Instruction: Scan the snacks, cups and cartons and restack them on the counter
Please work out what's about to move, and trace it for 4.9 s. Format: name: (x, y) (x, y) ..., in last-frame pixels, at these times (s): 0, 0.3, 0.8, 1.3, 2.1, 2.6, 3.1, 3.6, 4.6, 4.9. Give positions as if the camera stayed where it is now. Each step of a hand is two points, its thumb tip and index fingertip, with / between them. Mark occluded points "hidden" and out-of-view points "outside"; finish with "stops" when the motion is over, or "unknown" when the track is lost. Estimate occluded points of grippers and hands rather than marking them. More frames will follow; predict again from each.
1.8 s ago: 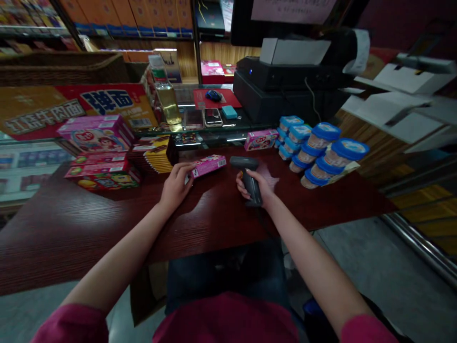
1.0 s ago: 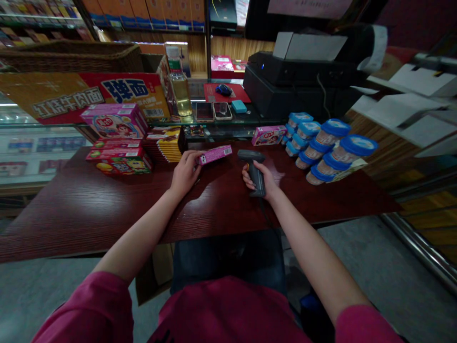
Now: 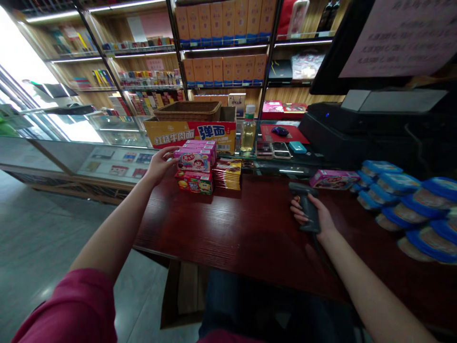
dark gray barcode scanner: (308, 206) (307, 205) (282, 192) (273, 190) (371, 222) (375, 222) (304, 211) stops
pink snack box: (333, 180) (333, 180) (333, 180) (333, 180) (333, 180) (326, 181) (267, 189) (267, 189) (190, 172) (188, 169)
left hand: (182, 159)/(179, 149) (183, 160)/(182, 150) (186, 159)/(183, 150) (187, 159)/(182, 149) (315, 185)/(314, 169) (310, 184)/(306, 173) (251, 195)/(256, 187) (252, 195)/(257, 187) (180, 173)/(172, 165) (176, 170)/(172, 161)
right hand: (305, 196)/(302, 198) (305, 195)/(303, 198) (280, 182)/(278, 185) (272, 181)/(271, 185) (367, 209)/(361, 213) (372, 209)/(364, 213) (300, 199)/(293, 204) (299, 200)/(294, 206) (298, 204)/(292, 207) (298, 204)/(293, 207)

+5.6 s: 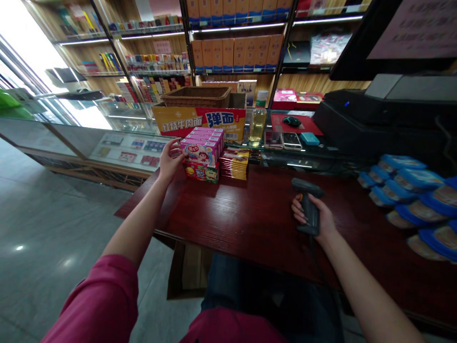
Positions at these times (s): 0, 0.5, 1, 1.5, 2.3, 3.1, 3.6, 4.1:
dark gray barcode scanner: (309, 205) (310, 203) (370, 230) outside (438, 255) (322, 213) stops
snack cup with round blue lid: outside outside outside outside (368, 183) (279, 183) (279, 184) (216, 191)
left hand: (188, 154)/(178, 140) (186, 156)/(168, 141) (292, 214)/(309, 204) outside (372, 187)/(373, 171) (278, 183)/(281, 174) (277, 187)/(281, 177) (215, 200)/(219, 188)
right hand: (306, 195)/(300, 199) (308, 195)/(301, 198) (365, 219)/(354, 218) outside (434, 247)/(412, 237) (316, 203)/(309, 209) stops

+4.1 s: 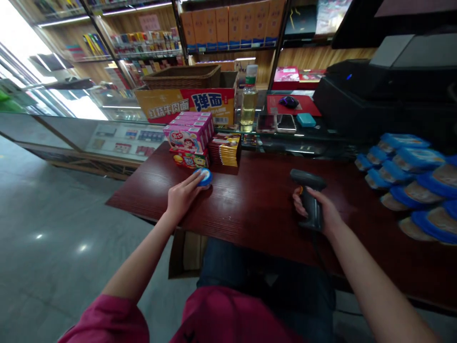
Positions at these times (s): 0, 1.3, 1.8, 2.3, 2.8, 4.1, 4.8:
dark gray barcode scanner: (310, 197) (317, 199) outside outside (452, 271) (306, 202) (304, 203)
snack cup with round blue lid: (204, 178) (174, 166) stops
snack cup with round blue lid: outside outside outside outside (350, 177) (260, 167) (184, 171)
left hand: (203, 187)/(206, 175) (189, 186)/(182, 169) (373, 213)/(398, 199) outside (348, 180)/(351, 166) (256, 172)/(259, 161) (182, 179)/(184, 169)
right hand: (304, 187)/(298, 193) (315, 189)/(308, 194) outside/(440, 256) outside (451, 253)/(429, 248) (301, 190)/(291, 197) (298, 193)/(292, 197)

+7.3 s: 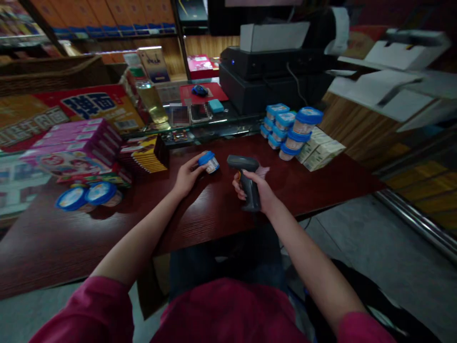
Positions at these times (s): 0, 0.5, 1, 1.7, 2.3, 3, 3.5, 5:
dark gray barcode scanner: (248, 180) (227, 187) (228, 189) (225, 191) (225, 190) (229, 189) (294, 181) (230, 183)
snack cup with round blue lid: (209, 162) (199, 167) (184, 171) (48, 195) (57, 193) (58, 190) hidden (54, 191)
snack cup with round blue lid: (306, 120) (306, 120) (306, 120) (306, 120) (306, 120) (306, 120) (306, 120) (191, 162)
left hand: (208, 167)/(207, 154) (196, 169)/(196, 157) (179, 178)/(179, 165) (42, 207)/(28, 194) (51, 203)/(42, 190) (61, 203)/(37, 190) (234, 185)/(245, 170) (194, 166)/(189, 157)
right hand: (242, 172)/(238, 178) (219, 179)/(218, 187) (221, 179)/(219, 186) (217, 184)/(217, 189) (218, 182)/(217, 188) (221, 181)/(219, 186) (293, 172)/(285, 175) (226, 175)/(222, 184)

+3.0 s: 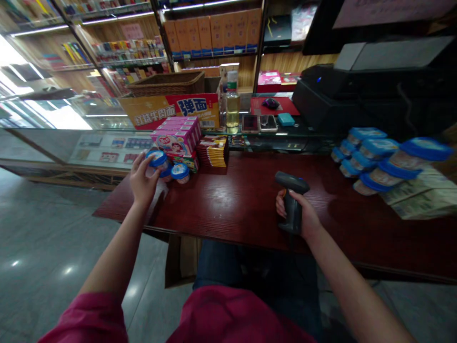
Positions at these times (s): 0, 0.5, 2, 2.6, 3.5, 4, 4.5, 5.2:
dark gray barcode scanner: (292, 201) (382, 220) (294, 196) (292, 198) (290, 201) (290, 200) (298, 200) (414, 234)
snack cup with round blue lid: (420, 154) (420, 154) (252, 166) (254, 168) (174, 164) stops
left hand: (160, 170)/(152, 157) (295, 199)/(320, 188) (254, 170)/(251, 160) (256, 173)/(254, 162) (176, 170)/(173, 161) (179, 168)/(174, 159) (199, 175)/(193, 159) (377, 191)/(376, 167)
right hand: (286, 191)/(281, 195) (384, 209)/(368, 209) (291, 186)/(283, 194) (289, 189)/(281, 196) (286, 191)/(281, 197) (286, 190)/(282, 197) (294, 189)/(289, 194) (442, 226)/(411, 223)

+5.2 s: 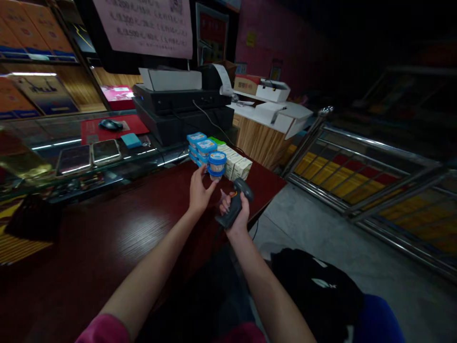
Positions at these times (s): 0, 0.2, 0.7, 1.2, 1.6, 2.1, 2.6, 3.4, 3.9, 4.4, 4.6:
dark gray barcode scanner: (236, 203) (235, 203) (231, 203) (162, 207) (155, 210) (154, 210) (148, 217) outside outside (3, 316) (87, 262)
snack cup with round blue lid: (217, 162) (216, 162) (207, 165) (105, 203) (106, 205) (107, 205) (54, 235) hidden hidden hidden hidden
left hand: (215, 181)/(206, 166) (220, 173)/(208, 161) (209, 173)/(199, 162) (108, 210)/(108, 200) (103, 207)/(95, 194) (107, 207)/(94, 197) (68, 242)/(46, 227) unknown
right hand: (240, 191)/(233, 196) (241, 191)/(233, 196) (232, 190)/(227, 196) (157, 196)/(152, 208) (150, 200)/(145, 213) (147, 200)/(143, 213) (139, 204)/(140, 216) outside outside outside (81, 245)/(70, 265)

